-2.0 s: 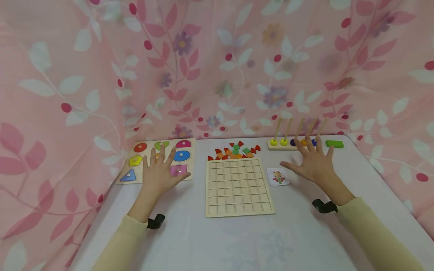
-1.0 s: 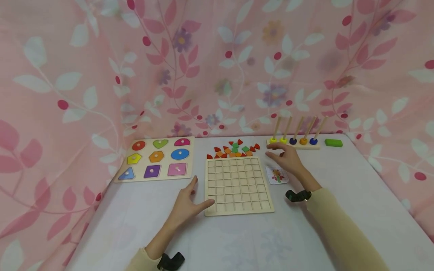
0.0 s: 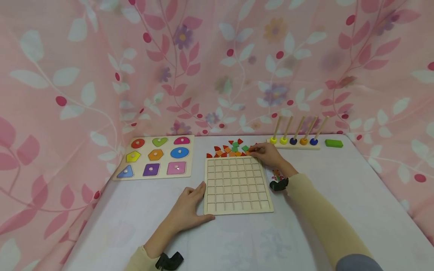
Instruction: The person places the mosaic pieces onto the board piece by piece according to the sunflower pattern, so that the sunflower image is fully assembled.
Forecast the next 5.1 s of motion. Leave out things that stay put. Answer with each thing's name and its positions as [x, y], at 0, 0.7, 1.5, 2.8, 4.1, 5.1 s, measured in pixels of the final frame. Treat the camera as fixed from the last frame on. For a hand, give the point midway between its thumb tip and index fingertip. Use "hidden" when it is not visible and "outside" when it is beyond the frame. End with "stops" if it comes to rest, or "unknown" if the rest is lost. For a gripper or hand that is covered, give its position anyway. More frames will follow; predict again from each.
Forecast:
orange square mosaic tile: [249, 154] [249, 153] [249, 152] [232, 167] stops
right hand: [249, 153] [247, 152] [247, 153] [230, 168] [232, 167] [242, 151]

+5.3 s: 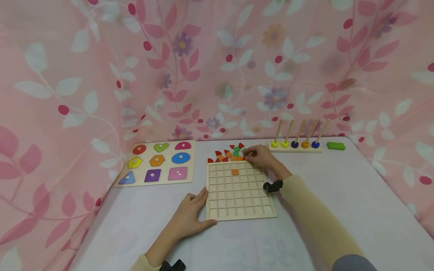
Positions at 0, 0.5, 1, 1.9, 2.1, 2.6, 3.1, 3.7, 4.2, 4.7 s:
red triangle mosaic tile: [245, 158] [244, 158] [244, 157] [242, 157] [236, 162] [230, 166] [228, 172] stops
right hand: [243, 156] [242, 155] [241, 157] [241, 158] [235, 163] [229, 169] stops

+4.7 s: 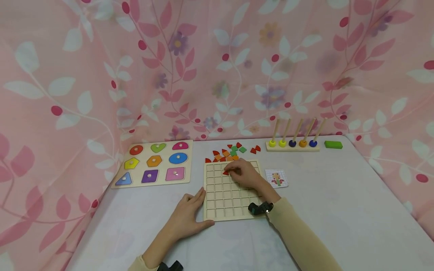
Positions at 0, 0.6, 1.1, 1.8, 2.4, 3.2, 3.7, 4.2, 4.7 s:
red triangle mosaic tile: [230, 146] [230, 146] [230, 146] [230, 146] [230, 146] [229, 146] [230, 145] [233, 150] [241, 169]
right hand: [226, 172] [227, 170] [225, 173] [247, 148] [236, 147] [227, 146] [228, 146] [233, 152] [240, 170]

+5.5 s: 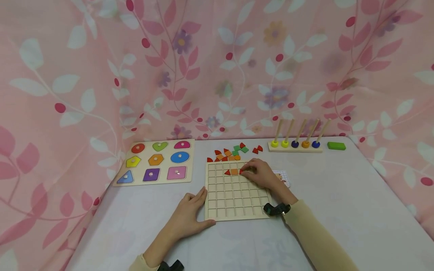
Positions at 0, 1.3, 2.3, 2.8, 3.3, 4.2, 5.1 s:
rounded orange mosaic tile: [237, 158] [237, 158] [237, 158] [237, 158] [238, 158] [238, 158] [234, 172]
right hand: [240, 173] [240, 172] [243, 151] [236, 157] [236, 158] [234, 158] [234, 173]

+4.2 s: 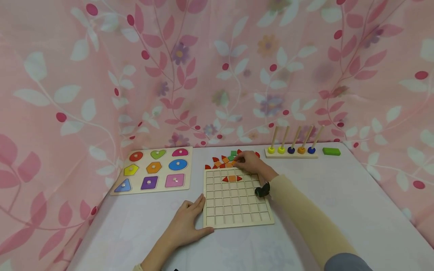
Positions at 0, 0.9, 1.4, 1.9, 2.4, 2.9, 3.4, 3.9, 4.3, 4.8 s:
rounded orange mosaic tile: [235, 163] [232, 178] [232, 182] stops
right hand: [232, 164] [232, 179] [230, 184] [230, 186] [231, 186] [230, 186] [230, 185] [232, 165] [228, 163] [228, 164]

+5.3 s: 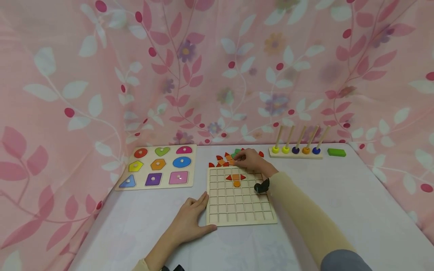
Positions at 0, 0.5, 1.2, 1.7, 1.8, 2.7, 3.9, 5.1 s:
orange square mosaic tile: [233, 163] [232, 161] [230, 166] [230, 180] [230, 180] [230, 184] stops
right hand: [232, 162] [231, 162] [230, 167] [229, 182] [230, 182] [230, 185] [229, 186] [230, 179]

